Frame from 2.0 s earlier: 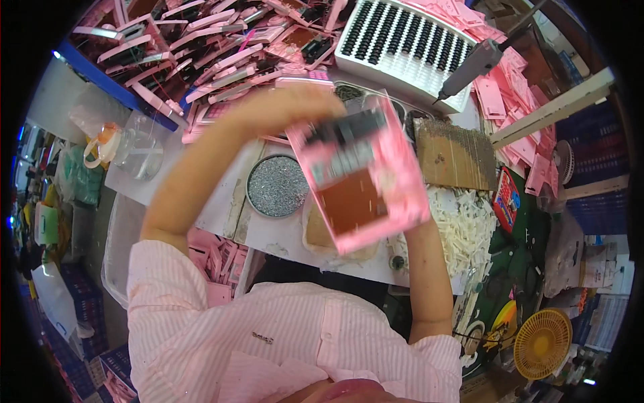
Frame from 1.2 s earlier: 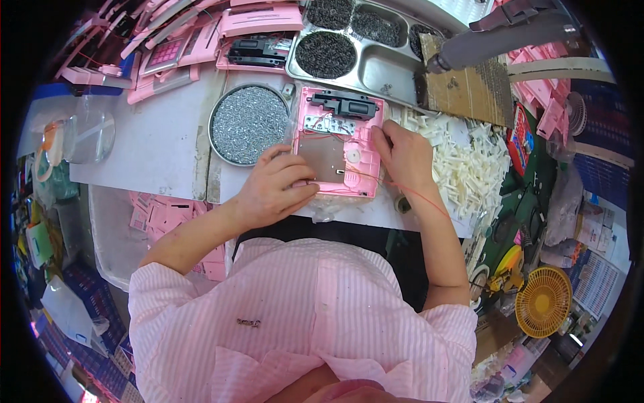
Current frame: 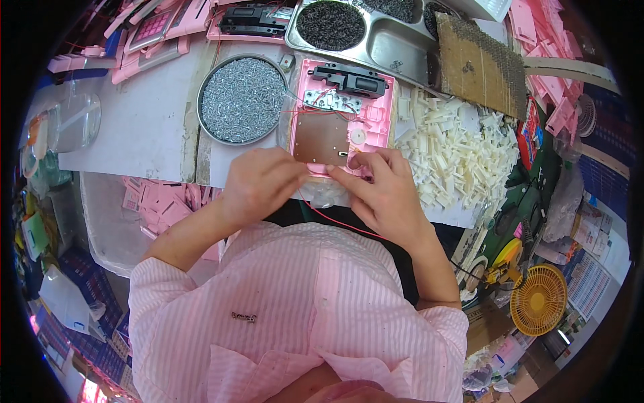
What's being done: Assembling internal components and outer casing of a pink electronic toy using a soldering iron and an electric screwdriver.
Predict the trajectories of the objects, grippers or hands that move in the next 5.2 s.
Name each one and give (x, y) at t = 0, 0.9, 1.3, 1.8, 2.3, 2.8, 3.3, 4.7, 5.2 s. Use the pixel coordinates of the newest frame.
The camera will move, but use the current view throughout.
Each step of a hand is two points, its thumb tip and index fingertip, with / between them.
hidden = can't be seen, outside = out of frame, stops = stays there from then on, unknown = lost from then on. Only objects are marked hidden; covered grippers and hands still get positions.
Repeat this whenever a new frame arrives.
small round black speaker: hidden hidden outside (516, 0) (375, 149) (357, 160) stops
white plastic latch piece: hidden hidden hidden hidden hidden hidden hidden (450, 95) (444, 49)
left hand: (300, 180)/(302, 172) (295, 183)/(298, 171) (295, 187)/(298, 175) (297, 185)/(300, 174) (291, 182)/(296, 169) (290, 181)/(296, 169) (340, 107)/(340, 94) (398, 55)/(399, 50) (399, 62)/(398, 54)
right hand: (352, 193)/(340, 167) (472, 81)/(471, 79) outside (529, 6)/(526, 2) (380, 157)/(385, 150) (357, 170)/(368, 169) (421, 137)/(416, 124) (428, 93)/(440, 97) (415, 46)/(423, 53)

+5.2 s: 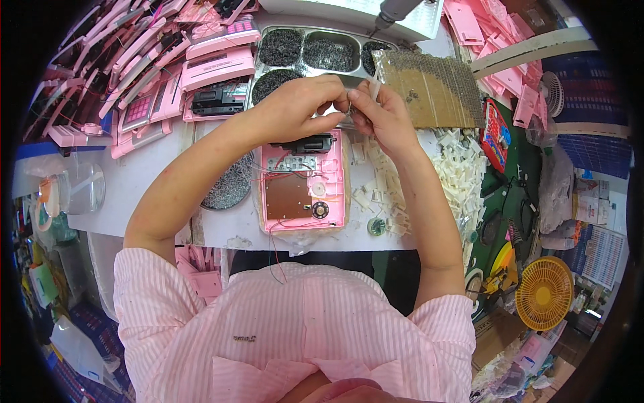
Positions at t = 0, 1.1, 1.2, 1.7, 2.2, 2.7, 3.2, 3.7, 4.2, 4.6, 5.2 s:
white plastic latch piece: (374, 91) (324, 220) (324, 220) (341, 239) (345, 194) (330, 188) stops
small silver DC motor: hidden hidden hidden hidden hidden hidden hidden hidden (382, 169) (391, 181) (451, 188)
left hand: (338, 115)/(337, 108) (297, 207)/(316, 200) (296, 206)/(318, 199) (312, 210)/(331, 210) (304, 220)/(307, 192) (306, 222)/(311, 204) (307, 220)/(322, 189) (301, 223)/(317, 191) (304, 218)/(319, 190) (376, 186)/(376, 167) (434, 174)/(425, 171)
right hand: (351, 95)/(361, 99) (334, 233)/(325, 205) (333, 233)/(323, 205) (340, 244)/(329, 225) (355, 203)/(350, 186) (346, 195)/(341, 183) (374, 182)/(374, 167) (421, 159)/(423, 154) (384, 174)/(389, 162) (389, 191)/(394, 174) (436, 197)/(457, 175)

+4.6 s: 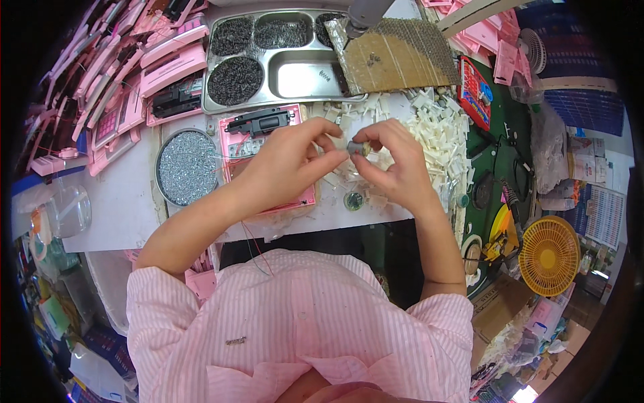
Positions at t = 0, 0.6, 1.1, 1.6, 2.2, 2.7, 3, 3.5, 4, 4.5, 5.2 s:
small silver DC motor: (357, 148) (427, 147) (421, 148) (359, 128) stops
left hand: (340, 155)/(338, 136) (405, 135)/(397, 134) (362, 47)/(362, 42) (372, 57)/(368, 50) (390, 49)/(387, 46) (385, 50)/(385, 39) (392, 49)/(391, 40) (394, 53)/(393, 42) (395, 52)/(394, 46) (389, 47)/(392, 44) (362, 53)/(370, 50)
right hand: (357, 159)/(360, 140) (412, 159)/(432, 134) (412, 161)/(424, 135) (385, 99)/(385, 91) (399, 46)/(391, 59) (394, 43)/(388, 54) (399, 47)/(394, 57) (408, 52)/(407, 60) (411, 50)/(405, 64) (407, 58)/(410, 58) (409, 74)/(415, 73)

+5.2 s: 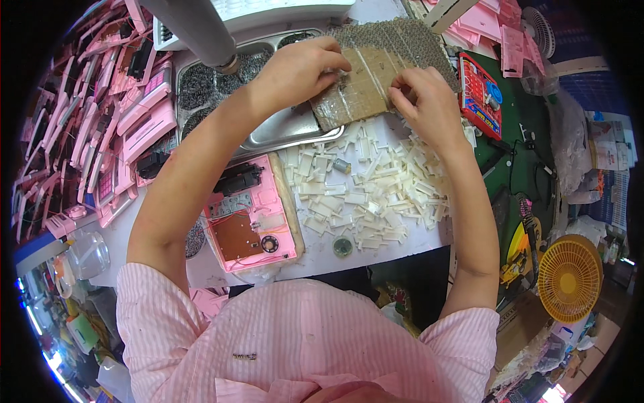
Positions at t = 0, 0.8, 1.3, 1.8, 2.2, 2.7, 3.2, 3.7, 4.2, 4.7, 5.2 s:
left hand: (335, 75)/(344, 69) (336, 81)/(338, 74) (345, 68)/(346, 60) (349, 68)/(350, 61) (356, 70)/(354, 60) (344, 68)/(338, 63) (339, 89)/(328, 83) (341, 86)/(330, 78) (344, 80)/(331, 74) (349, 79)/(345, 85) (350, 79)/(346, 91)
right hand: (394, 90)/(401, 87) (361, 78)/(367, 72) (355, 62)/(356, 77) (360, 61)/(360, 78) (363, 62)/(362, 77) (369, 70)/(375, 64) (372, 79)/(377, 73) (364, 84)/(368, 79) (364, 88)/(371, 84) (351, 67)/(355, 90) (357, 73)/(360, 81)

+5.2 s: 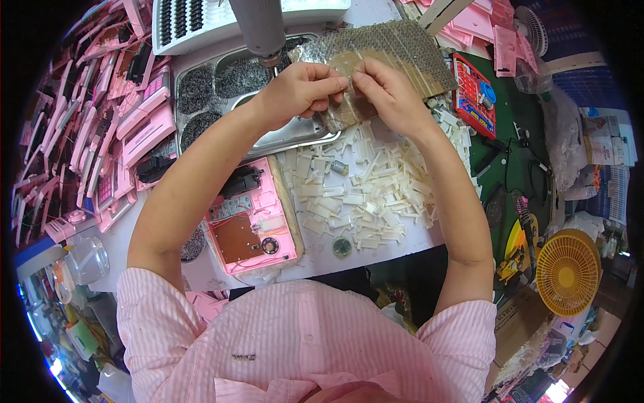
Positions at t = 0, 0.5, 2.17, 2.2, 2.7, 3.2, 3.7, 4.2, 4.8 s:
small silver DC motor: (339, 168) (339, 168) (343, 159) (343, 159) (315, 233) (328, 241) (361, 241) (355, 243) (347, 245)
left hand: (347, 82)/(343, 94) (345, 82)/(341, 92) (268, 208)/(281, 196) (265, 212)/(279, 202) (288, 243)/(290, 234) (313, 253)/(310, 249) (292, 265)/(295, 257) (296, 273)/(300, 265) (301, 268)/(299, 251)
right hand: (354, 76)/(357, 84) (353, 72)/(355, 80) (344, 169)/(350, 152) (343, 169)/(351, 153) (318, 243)/(314, 221) (334, 244)/(328, 227) (360, 254)/(359, 232) (352, 252)/(344, 235) (347, 256)/(345, 232)

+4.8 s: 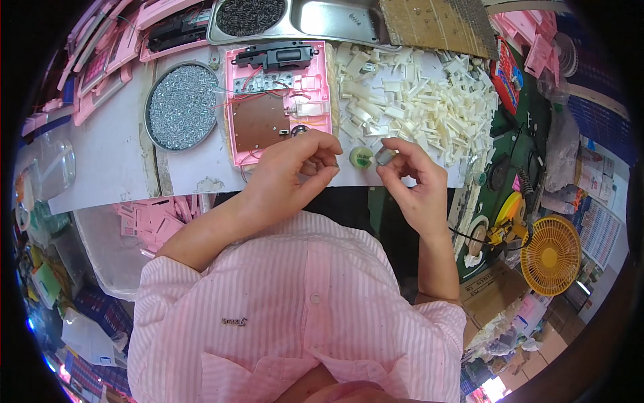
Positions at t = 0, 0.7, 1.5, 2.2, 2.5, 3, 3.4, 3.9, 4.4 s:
small silver DC motor: (384, 156) (363, 179) (315, 168) (306, 173) (309, 179) (340, 192) (334, 186) (330, 193) (337, 158)
small green cap of grease: (361, 158) (361, 158) (362, 157) (368, 173) (357, 156) (357, 156) (357, 156) (357, 156) hidden
left hand: (329, 171)/(335, 149) (338, 190)/(347, 156) (296, 179)/(295, 142) (289, 185)/(282, 145) (292, 190)/(287, 153) (313, 195)/(319, 172) (309, 197)/(307, 165) (305, 190)/(304, 182) (261, 147)/(260, 132)
right hand: (380, 169)/(385, 142) (362, 199)/(365, 161) (360, 169)/(367, 135) (364, 183)/(377, 173) (368, 175)/(381, 167) (332, 202)/(341, 169) (328, 190)/(336, 166) (324, 191)/(333, 175) (334, 164)/(333, 145)

